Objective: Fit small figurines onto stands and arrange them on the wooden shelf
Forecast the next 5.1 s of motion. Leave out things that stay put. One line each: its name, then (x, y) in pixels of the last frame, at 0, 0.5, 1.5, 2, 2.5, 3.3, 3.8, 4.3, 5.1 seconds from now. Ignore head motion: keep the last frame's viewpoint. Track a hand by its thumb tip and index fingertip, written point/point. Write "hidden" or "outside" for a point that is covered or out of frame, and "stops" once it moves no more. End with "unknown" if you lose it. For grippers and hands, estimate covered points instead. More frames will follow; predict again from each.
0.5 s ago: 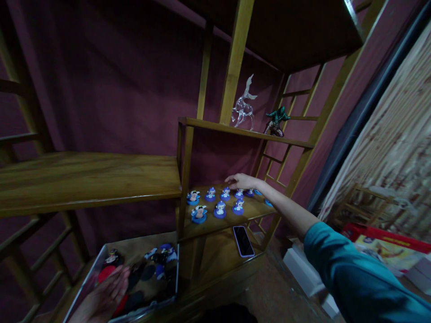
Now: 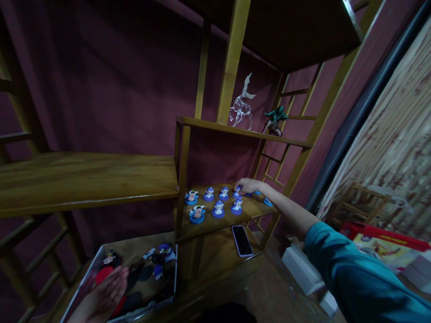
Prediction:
purple round stand: hidden hidden hidden hidden hidden hidden (166, 256) (166, 256) (156, 261)
right hand: (240, 195)/(235, 192) (243, 190)/(236, 184) (249, 192)/(243, 188) (237, 193)/(232, 190) (239, 193)/(234, 190) (245, 188)/(238, 183) (250, 190)/(244, 188) (250, 185)/(246, 182) (164, 255)/(159, 253)

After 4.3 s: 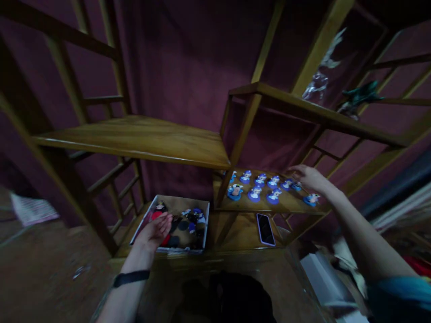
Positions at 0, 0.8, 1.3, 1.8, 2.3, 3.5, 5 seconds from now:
purple round stand: (201, 220) (191, 218) (186, 218) (176, 220) (168, 219) (166, 222) (175, 223)
left hand: (166, 220)/(165, 215) (154, 216)/(154, 213) (153, 217)/(153, 214) (178, 219)/(178, 216) (170, 217)/(172, 215) (162, 218)/(170, 219) (176, 219)/(174, 222)
right hand: (292, 176)/(287, 172) (197, 216)/(192, 213) (194, 215)/(191, 216) (184, 218)/(182, 217) (179, 224)/(173, 219) (183, 217)/(186, 215) (184, 218)/(184, 218)

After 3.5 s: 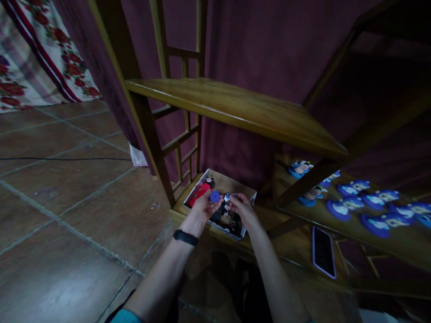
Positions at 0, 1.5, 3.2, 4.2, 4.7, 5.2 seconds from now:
purple round stand: (215, 196) (223, 201) (234, 194) (226, 195) stops
left hand: (211, 190)/(218, 194) (224, 196)/(221, 198) (230, 206)/(234, 198) (230, 197)/(227, 197) stops

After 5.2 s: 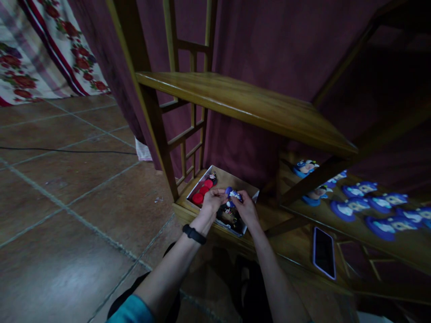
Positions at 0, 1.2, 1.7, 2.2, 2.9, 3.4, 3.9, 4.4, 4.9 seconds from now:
purple round stand: (229, 192) (239, 193) (241, 194) (238, 193) (230, 193) (229, 194) (230, 194) (230, 198) (227, 196)
left hand: (232, 194)/(229, 193) (238, 205)/(243, 198) (240, 206)/(244, 201) (234, 202)/(239, 197) (233, 194)/(230, 194) (232, 196)/(229, 195) (232, 195)/(229, 195) (230, 195)/(228, 195) (227, 197)/(225, 193)

